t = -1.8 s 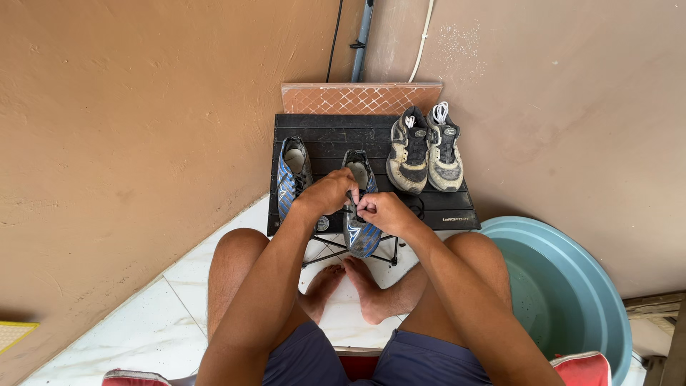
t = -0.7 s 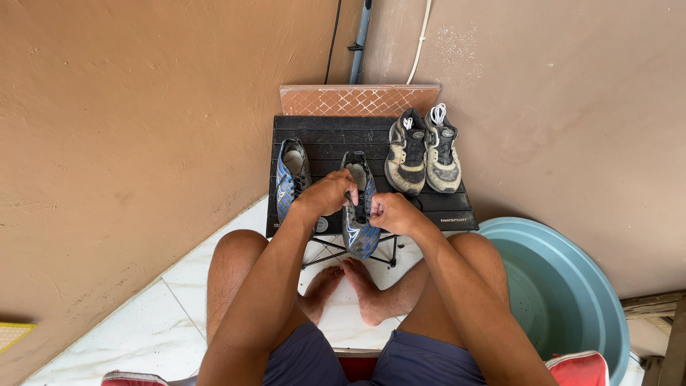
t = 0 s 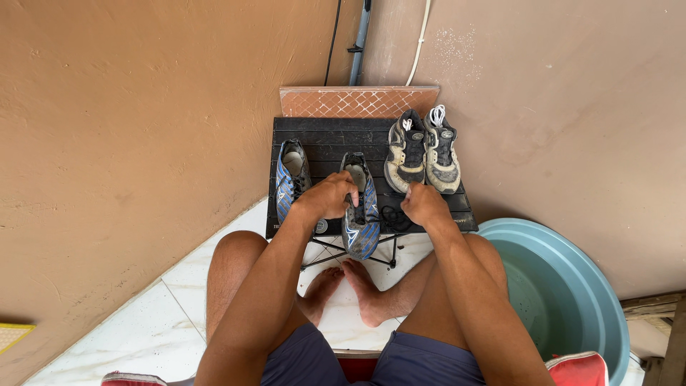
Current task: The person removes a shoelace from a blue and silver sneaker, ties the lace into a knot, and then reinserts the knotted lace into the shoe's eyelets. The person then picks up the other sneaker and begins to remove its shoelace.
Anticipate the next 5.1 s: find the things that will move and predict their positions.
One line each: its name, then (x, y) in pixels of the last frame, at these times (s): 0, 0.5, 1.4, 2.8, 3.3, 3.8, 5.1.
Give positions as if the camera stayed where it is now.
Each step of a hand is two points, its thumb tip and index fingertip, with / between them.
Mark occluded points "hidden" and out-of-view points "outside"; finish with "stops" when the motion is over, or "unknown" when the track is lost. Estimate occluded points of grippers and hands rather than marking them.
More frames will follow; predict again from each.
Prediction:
black shoelace: (388, 218) (367, 217) (361, 208) (362, 213) (357, 212) (355, 212) (360, 210)
left hand: (345, 209)/(356, 207) (358, 223)/(354, 218) (354, 220)/(356, 216) (360, 219)/(359, 219) (344, 219)/(346, 215) (339, 213)/(333, 211) (351, 216)/(348, 212)
right hand: (406, 203)/(411, 199) (370, 198)/(378, 205) stops

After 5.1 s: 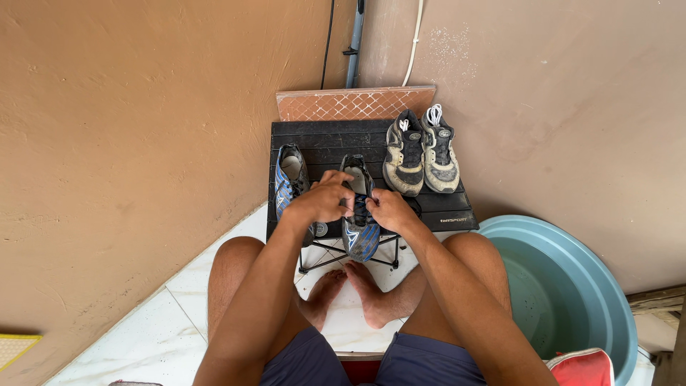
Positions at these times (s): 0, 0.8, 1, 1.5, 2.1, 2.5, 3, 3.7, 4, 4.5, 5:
black shoelace: (359, 211) (353, 209) (361, 212) (360, 212) (349, 201) (344, 199) (349, 208) (361, 211) (357, 209) (349, 200) (359, 210)
left hand: (349, 218)/(346, 215) (333, 203)/(332, 193) (359, 211)/(359, 207) (359, 221)/(357, 217) (322, 183)/(321, 183) (302, 153)/(301, 156) (306, 173)/(296, 149) (355, 219)/(355, 219) (342, 210)/(343, 210) (324, 180)/(325, 175) (340, 203)/(359, 189)
right hand: (367, 201)/(374, 209) (367, 200)/(374, 210) (368, 199)/(373, 208) (368, 200)/(372, 210) (367, 199)/(373, 210) (367, 199)/(373, 210) (368, 199)/(372, 209) (368, 201)/(371, 209) (367, 200)/(372, 209) (367, 200)/(372, 209) (362, 214)/(369, 213)

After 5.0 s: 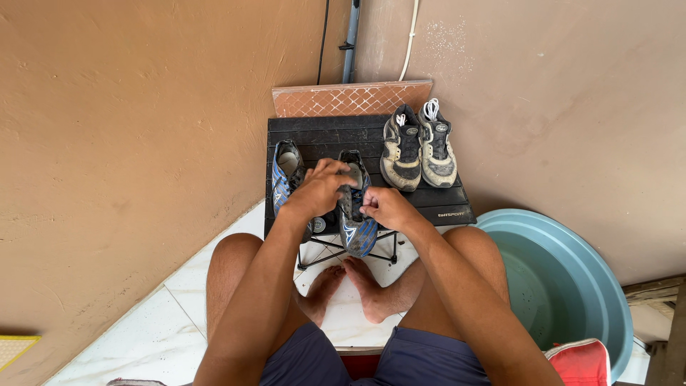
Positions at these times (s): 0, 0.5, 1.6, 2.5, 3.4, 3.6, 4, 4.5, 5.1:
left hand: (338, 200)/(356, 185) (338, 210)/(351, 204) (340, 213)/(349, 207) (341, 213)/(352, 205) (342, 214)/(350, 207) (342, 214)/(351, 206) (342, 224)/(355, 209) (348, 218)/(355, 209) (349, 218)/(356, 210)
right hand: (361, 210)/(367, 209) (356, 221)/(357, 217) (371, 208)/(370, 204) (361, 217)/(362, 216) (380, 209)/(378, 205) (367, 211)/(364, 205) (363, 220)/(357, 215) stops

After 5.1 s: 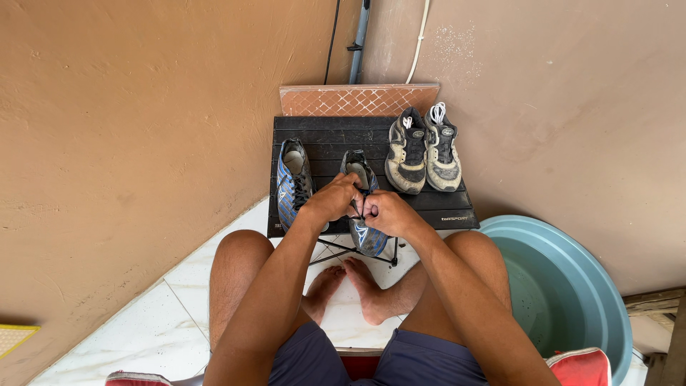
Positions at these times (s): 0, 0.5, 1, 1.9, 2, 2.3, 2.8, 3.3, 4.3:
black shoelace: (361, 211) (369, 212) (379, 212) (360, 211) (361, 210) (362, 210) (370, 208) (376, 210) (360, 206)
right hand: (366, 222)/(367, 217) (385, 211)/(387, 207) (408, 200)/(413, 196) (365, 219)/(365, 216) (365, 219)/(366, 215) (366, 219)/(367, 216) (381, 210)/(384, 207) (398, 201)/(403, 199) (365, 215)/(365, 212)

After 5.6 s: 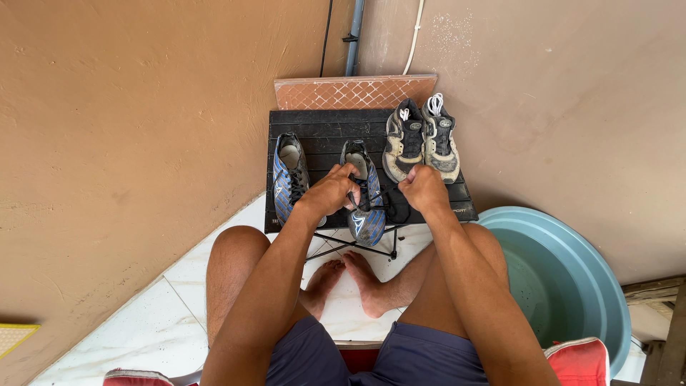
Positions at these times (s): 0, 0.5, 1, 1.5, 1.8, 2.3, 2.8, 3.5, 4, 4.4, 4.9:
black shoelace: (381, 200) (367, 197) (360, 196) (369, 198) (374, 202) (393, 202) (393, 205) (378, 195) (351, 175) (308, 160) (329, 175)
left hand: (349, 210)/(357, 204) (350, 210)/(358, 203) (349, 211)/(357, 203) (350, 209)/(357, 203) (350, 210)/(356, 204) (349, 211)/(356, 203) (377, 217)/(377, 204) (377, 220)/(374, 216) (342, 139)/(353, 145) (255, 114)/(267, 115) (316, 128)/(321, 120)
right hand: (403, 185)/(410, 184) (373, 195)/(373, 192) (364, 210)/(365, 208) (381, 202)/(384, 199) (391, 199)/(395, 198) (418, 183)/(422, 179) (401, 189)/(398, 183) (382, 211)/(383, 205) (387, 208)/(382, 208) (379, 210)/(384, 210) (378, 212)/(380, 210)

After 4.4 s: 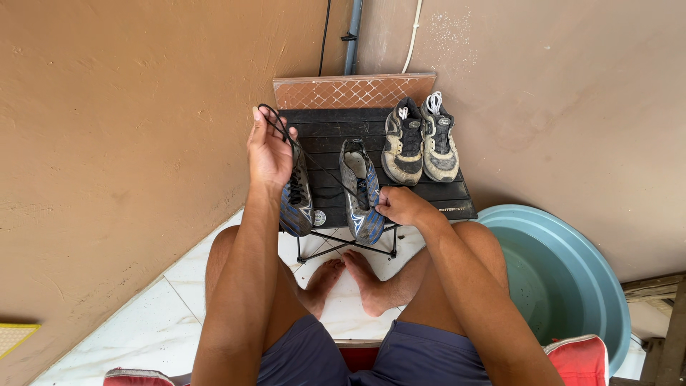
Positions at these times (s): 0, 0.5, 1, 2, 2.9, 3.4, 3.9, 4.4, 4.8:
black shoelace: (307, 159) (328, 174) (365, 196) (402, 202) (368, 199) (384, 202) (401, 200) (378, 202) (378, 202)
left hand: (253, 113)/(265, 114) (314, 127)/(320, 118) (366, 217)/(371, 180) (374, 231)/(374, 181) (364, 225)/(358, 177) (361, 222)/(354, 190) stops
right hand: (378, 209)/(383, 209) (377, 210)/(379, 209) (380, 208)/(382, 207) (434, 191)/(429, 188) (379, 206)/(380, 205) (403, 200)/(396, 200) (419, 179)/(421, 176) (376, 212)/(375, 206) (378, 211)/(377, 207)

